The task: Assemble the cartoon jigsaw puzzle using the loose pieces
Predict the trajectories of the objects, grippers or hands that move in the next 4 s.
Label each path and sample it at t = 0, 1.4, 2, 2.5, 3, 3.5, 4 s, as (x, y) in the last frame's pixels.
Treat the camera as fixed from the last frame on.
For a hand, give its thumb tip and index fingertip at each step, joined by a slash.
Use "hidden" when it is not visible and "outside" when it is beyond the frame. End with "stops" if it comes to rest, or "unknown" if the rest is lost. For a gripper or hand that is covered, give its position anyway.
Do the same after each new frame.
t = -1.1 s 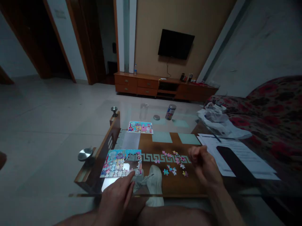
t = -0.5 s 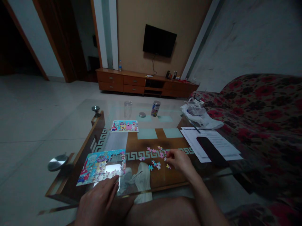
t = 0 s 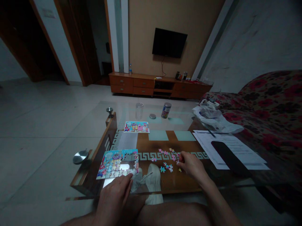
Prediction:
pale pink and white puzzle piece: (178, 161) (142, 158) (138, 159) (131, 160) stops
left hand: (128, 182)/(132, 177) (126, 183)/(132, 179) (127, 183)/(132, 180) (126, 183)/(132, 182) (125, 159)/(129, 160) (129, 158)/(131, 159) (129, 160)/(129, 159)
right hand: (181, 163)/(181, 163) (145, 156)/(142, 156) (141, 156)/(136, 156) (134, 156)/(130, 156) (143, 155)/(139, 156) stops

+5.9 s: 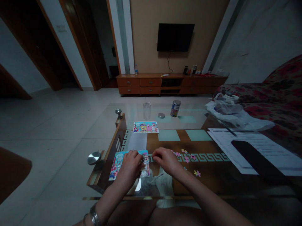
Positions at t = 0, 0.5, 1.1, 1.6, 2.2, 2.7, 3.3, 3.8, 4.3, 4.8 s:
left hand: (141, 164)/(143, 162) (137, 169)/(144, 165) (139, 167)/(146, 165) (139, 167)/(145, 164) (141, 168)/(146, 165) (140, 167)/(146, 166) (137, 166)/(146, 166) stops
right hand: (156, 157)/(152, 159) (155, 158)/(152, 160) (155, 159)/(152, 161) (156, 159)/(152, 161) (156, 159)/(153, 162) (155, 161)/(153, 163) (155, 174)/(153, 170) (140, 203)/(139, 208) (133, 211)/(132, 218) (194, 156)/(192, 151)

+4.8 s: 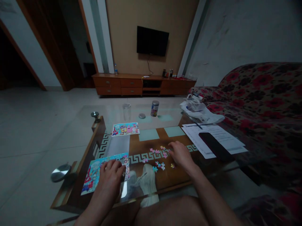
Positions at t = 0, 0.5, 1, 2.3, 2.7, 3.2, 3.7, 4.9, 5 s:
bright pink puzzle piece: (170, 152) (169, 152) (161, 150) (120, 158) (120, 160) (121, 160) (121, 160) (124, 159) (123, 159)
left hand: (116, 171)/(126, 168) (117, 171)/(126, 168) (115, 174)/(126, 169) (115, 161)/(118, 160) (119, 162)/(121, 161) (120, 163)/(122, 161) (120, 163)/(122, 161) (116, 162)/(122, 158) (117, 161)/(124, 158)
right hand: (171, 150)/(169, 146) (172, 152)/(171, 151) (164, 149)/(162, 150) (126, 157)/(121, 157) (131, 156)/(127, 157) (131, 157)/(126, 158) (131, 157)/(126, 158) (130, 160)/(126, 161) (130, 162)/(125, 162)

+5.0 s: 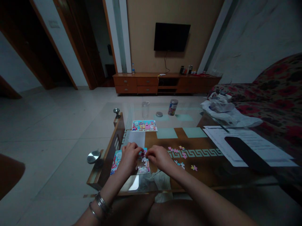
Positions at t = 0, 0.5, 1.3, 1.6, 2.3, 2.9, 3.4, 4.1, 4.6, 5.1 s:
left hand: (137, 155)/(143, 153) (141, 155)/(143, 154) (140, 154)/(141, 153) (141, 153)/(143, 154) (142, 151)/(143, 154) (140, 152)/(140, 151) (139, 152)/(139, 152) (139, 153)/(140, 149) (140, 153)/(139, 152) (141, 151)/(141, 150)
right hand: (150, 157)/(145, 157) (151, 159)/(149, 163) (151, 158)/(147, 161) (151, 158)/(148, 161) (150, 158)/(148, 162) (147, 153)/(143, 153) (145, 154)/(141, 150) (144, 151)/(144, 150) (144, 152)/(142, 152) (143, 151)/(142, 153)

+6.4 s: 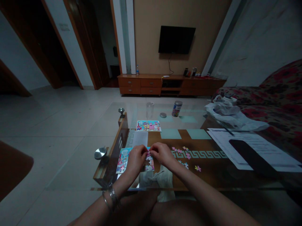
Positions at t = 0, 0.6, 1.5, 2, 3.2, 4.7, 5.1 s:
left hand: (146, 153)/(147, 153) (145, 149)/(147, 147) (143, 153)/(146, 152) (144, 155)/(144, 154) (144, 153)/(146, 154) (146, 162)/(151, 157) (145, 160)/(150, 157)

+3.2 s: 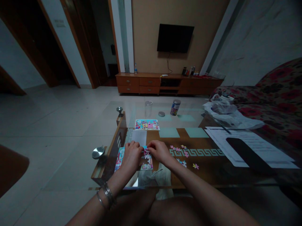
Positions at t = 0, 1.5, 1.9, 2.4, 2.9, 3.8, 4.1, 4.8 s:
bright pink puzzle piece: (145, 151) (147, 152) (147, 151) (147, 152) (146, 152) (148, 150) (152, 154) (163, 165)
left hand: (142, 152)/(144, 153) (144, 161)/(149, 156) (143, 159)/(149, 156) (142, 160)/(148, 155) (141, 154)/(145, 151) (139, 156)/(142, 154) (140, 152)/(142, 151) (163, 187)/(170, 182)
right hand: (149, 148)/(147, 149) (151, 151)/(148, 150) (151, 151)/(148, 151) (151, 151)/(148, 151) (151, 151)/(148, 151) (151, 151)/(148, 151) (153, 146)/(150, 147) (185, 162)/(181, 159)

